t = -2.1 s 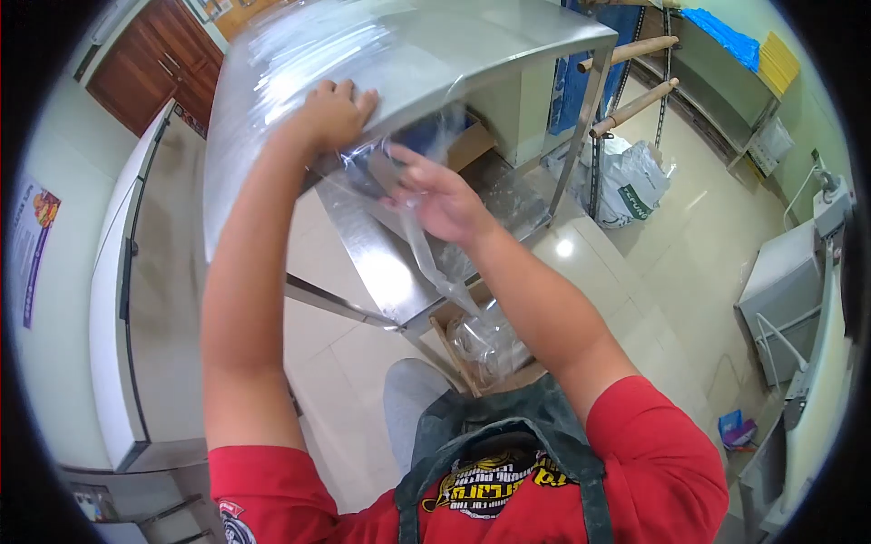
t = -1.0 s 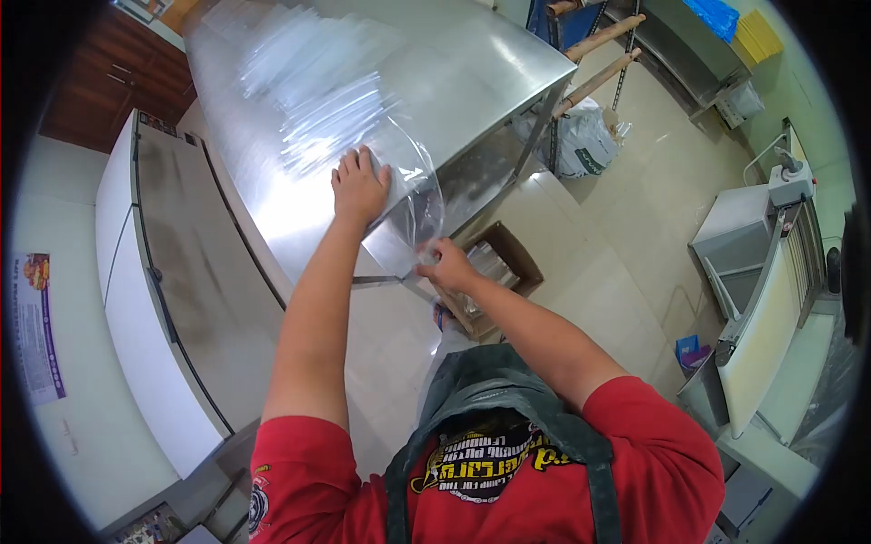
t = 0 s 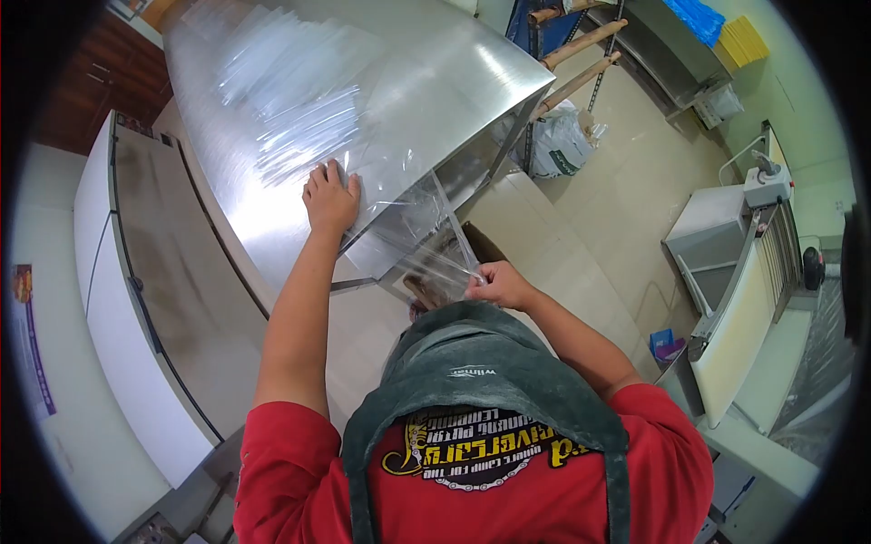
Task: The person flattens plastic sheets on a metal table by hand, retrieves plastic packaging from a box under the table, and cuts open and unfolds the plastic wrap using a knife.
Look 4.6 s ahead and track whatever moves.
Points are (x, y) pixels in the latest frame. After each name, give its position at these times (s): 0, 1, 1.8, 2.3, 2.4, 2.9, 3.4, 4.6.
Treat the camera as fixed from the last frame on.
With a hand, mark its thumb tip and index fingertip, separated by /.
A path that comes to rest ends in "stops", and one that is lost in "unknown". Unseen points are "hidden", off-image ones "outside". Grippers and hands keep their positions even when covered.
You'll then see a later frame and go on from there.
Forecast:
long clear plastic wrap: (433, 224) (404, 218) (418, 229) (424, 228) (428, 225) (437, 214) (410, 204) (451, 178)
left hand: (354, 178)/(329, 161) (413, 270)/(426, 276) (412, 293)/(420, 302) (393, 276)/(410, 276) (417, 285)/(411, 275) (436, 281)/(435, 276) (442, 272)/(446, 269) (460, 284)/(443, 274)
right hand: (470, 300)/(468, 289) (437, 282)/(440, 277) (467, 257)/(462, 252) (446, 302)/(446, 297) (444, 277)/(447, 275) (445, 258)/(449, 259) (446, 279)/(447, 263) (458, 258)/(465, 259)

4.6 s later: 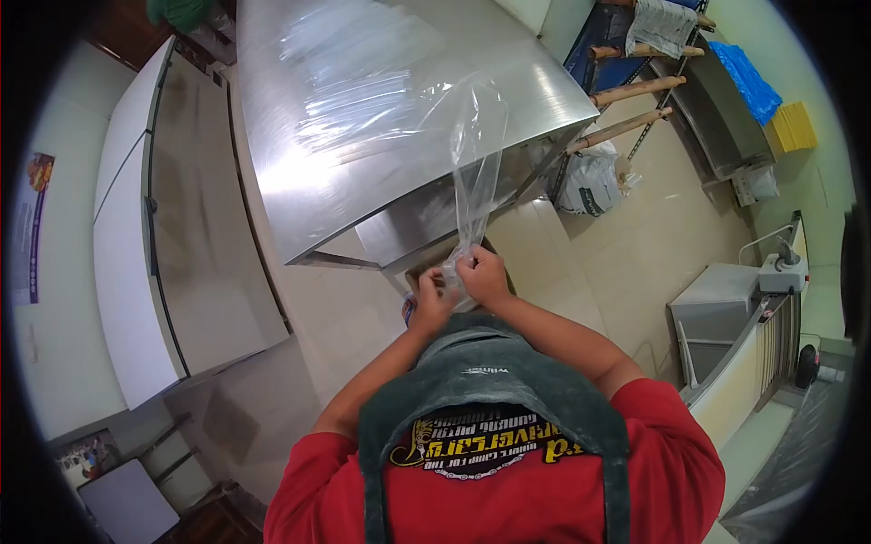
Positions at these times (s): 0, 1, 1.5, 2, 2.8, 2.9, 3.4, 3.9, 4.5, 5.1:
long clear plastic wrap: (471, 184) (472, 186) (460, 184) (444, 194) (439, 199) (434, 198) (453, 198) (454, 201) (438, 218) (433, 216)
left hand: (453, 287)/(440, 274) (444, 265)/(439, 259) (426, 243)/(430, 248) (451, 259)/(448, 256) (458, 294)/(449, 278) (455, 288)/(452, 278) (452, 284)/(455, 284) (440, 272)/(441, 266) (423, 280)/(423, 282) (435, 296)/(427, 300)
right hand: (457, 260)/(463, 264) (466, 247)/(464, 244) (460, 245)/(458, 239) (463, 267)/(462, 264) (461, 281)/(458, 273) (462, 275)/(461, 265) (462, 253)/(464, 247) (457, 266)/(466, 260) (465, 275)/(466, 270) (475, 273)/(479, 269)

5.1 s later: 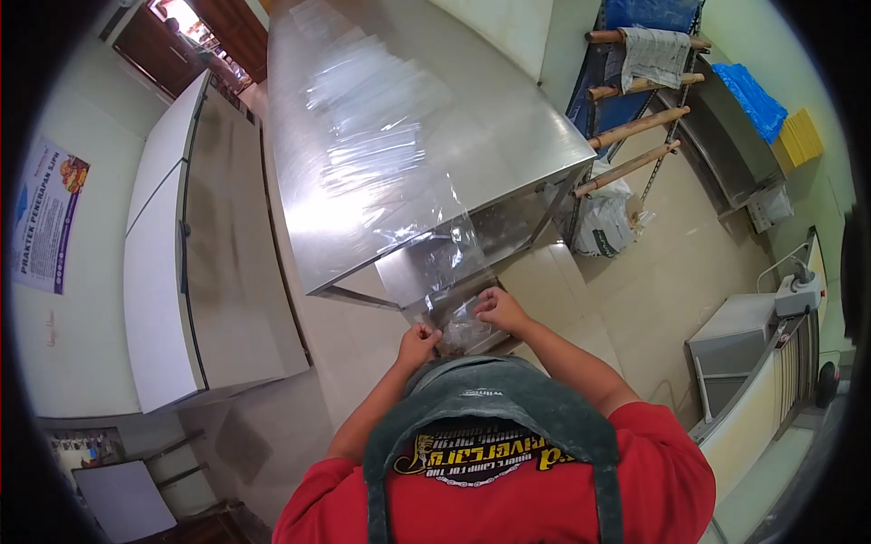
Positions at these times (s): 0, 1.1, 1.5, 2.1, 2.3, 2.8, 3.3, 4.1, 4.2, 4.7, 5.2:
long clear plastic wrap: (444, 258) (443, 252) (438, 245) (420, 264) (435, 270) (442, 270) (442, 270) hidden hidden hidden hidden
left hand: (439, 331)/(433, 335) (444, 319)/(437, 322) (439, 316)/(433, 317) (440, 301)/(427, 303) (444, 309)/(421, 314) (451, 430)/(450, 433) (402, 506)/(398, 506) (279, 387)/(283, 390) (262, 370)/(268, 373) (231, 268)/(232, 276) (233, 186)/(233, 193)
right hand: (476, 310)/(480, 307) (525, 312)/(529, 294) (547, 325)/(550, 315) (574, 268)/(570, 261) (576, 278)/(572, 270) (521, 325)/(516, 314) (463, 392)/(462, 381) (249, 289)/(247, 285) (234, 253)/(231, 250) (218, 176)/(216, 174) (228, 105)/(228, 105)

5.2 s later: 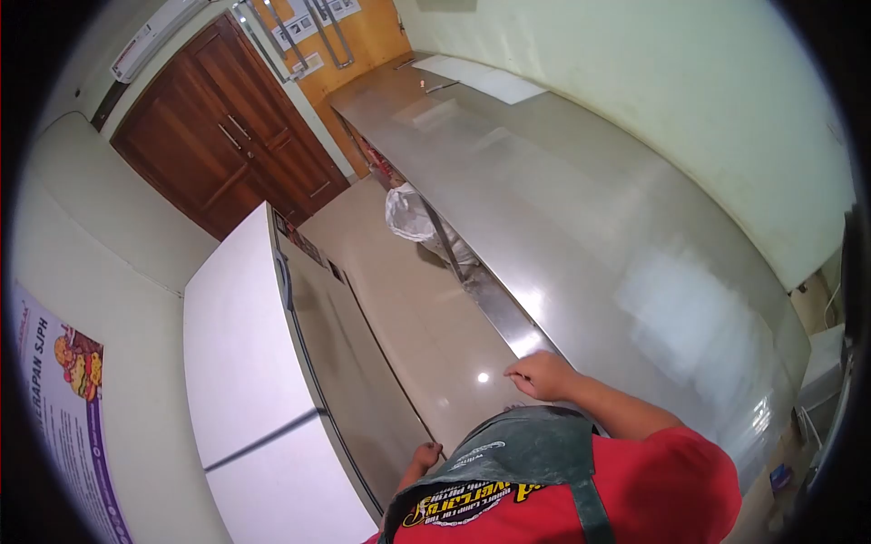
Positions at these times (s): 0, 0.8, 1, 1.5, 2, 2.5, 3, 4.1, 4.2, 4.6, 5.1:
steel kitchen knife: (441, 87) (441, 87) (441, 87) (441, 87) (429, 77) (452, 165) (522, 393) outside (725, 540) (773, 483) (783, 439)
left hand: (439, 443)/(438, 450) (350, 295)/(352, 302) (349, 278)/(352, 284) (335, 239)/(337, 245) (333, 231)/(335, 237) (351, 258)/(354, 257) (442, 295)/(442, 292) (778, 440)/(779, 441) (776, 446)/(778, 445) (782, 434)/(783, 433) (786, 418)/(790, 430)
right hand: (515, 381)/(509, 377) (373, 189)/(372, 189) (386, 148)/(385, 148) (423, 87)/(429, 85) (427, 83)/(432, 82) (441, 178)/(450, 178) (502, 400)/(513, 404) outside outside/(722, 542) (762, 495)/(770, 485) (775, 454)/(779, 443)

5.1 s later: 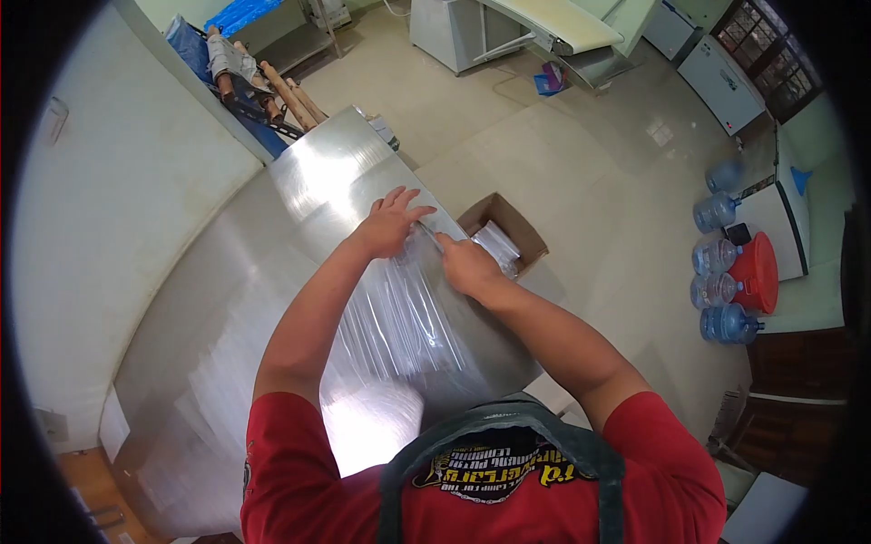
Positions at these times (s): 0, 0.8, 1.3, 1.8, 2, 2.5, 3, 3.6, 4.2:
long clear plastic wrap: (425, 256) (425, 256) (425, 256) (468, 268) (453, 256) (550, 194) (541, 163) (495, 142) (558, 205)
steel kitchen knife: (435, 237) (450, 257) (519, 351) (517, 256) (483, 242) (593, 177) (620, 106) (486, 28) (344, 177)
left hand: (404, 228)/(430, 212) (411, 241)/(438, 216) (410, 244)/(441, 215) (411, 246)/(444, 217) (415, 249)/(439, 212) (548, 306)/(546, 302) (556, 232)/(518, 215) (557, 199)/(547, 199) (549, 202)/(542, 199)
right hand: (453, 255)/(443, 237) (466, 276)/(462, 261) (538, 377)/(526, 350) (508, 284)/(527, 280) (483, 270)/(498, 263) (584, 200)/(592, 201) (626, 139)/(637, 131) (502, 52)/(516, 57) (364, 158)/(355, 158)

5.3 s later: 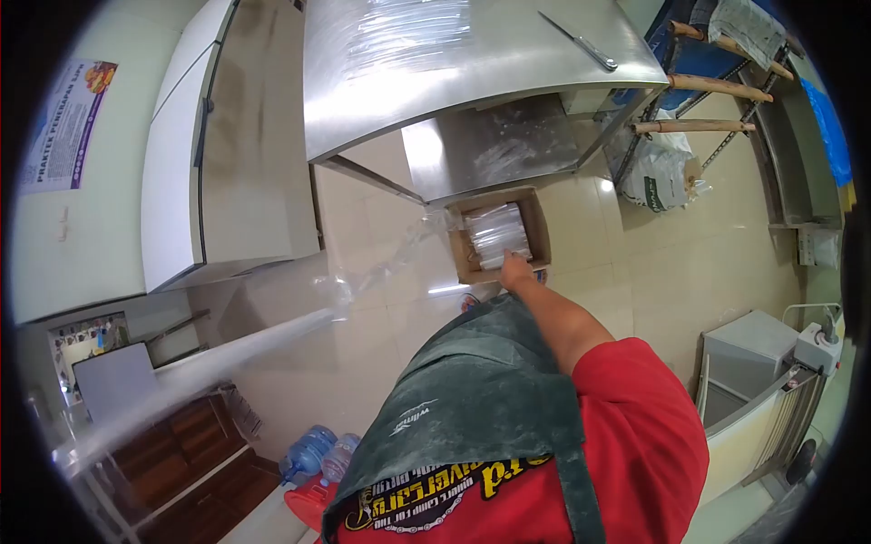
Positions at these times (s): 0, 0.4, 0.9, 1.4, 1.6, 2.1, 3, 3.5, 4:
long clear plastic wrap: (320, 306) (282, 337) (338, 383) (411, 341) (421, 329) (462, 304) (450, 310) (438, 318) (440, 313)
left hand: (113, 499)/(110, 486) (170, 512)/(167, 503) outside/(154, 543) (223, 483)/(219, 491) (341, 403)/(327, 406) (455, 316)/(459, 308) (433, 339)/(445, 338) (462, 314)/(462, 316) (434, 317)/(436, 314)
right hand: (500, 274)/(506, 254) (458, 270)/(472, 231) (408, 320)/(401, 313) (470, 322)/(467, 324) (471, 322)/(471, 320) (461, 289)/(446, 285) (453, 310)/(453, 308) (457, 290)/(460, 278) (457, 283)/(454, 271)

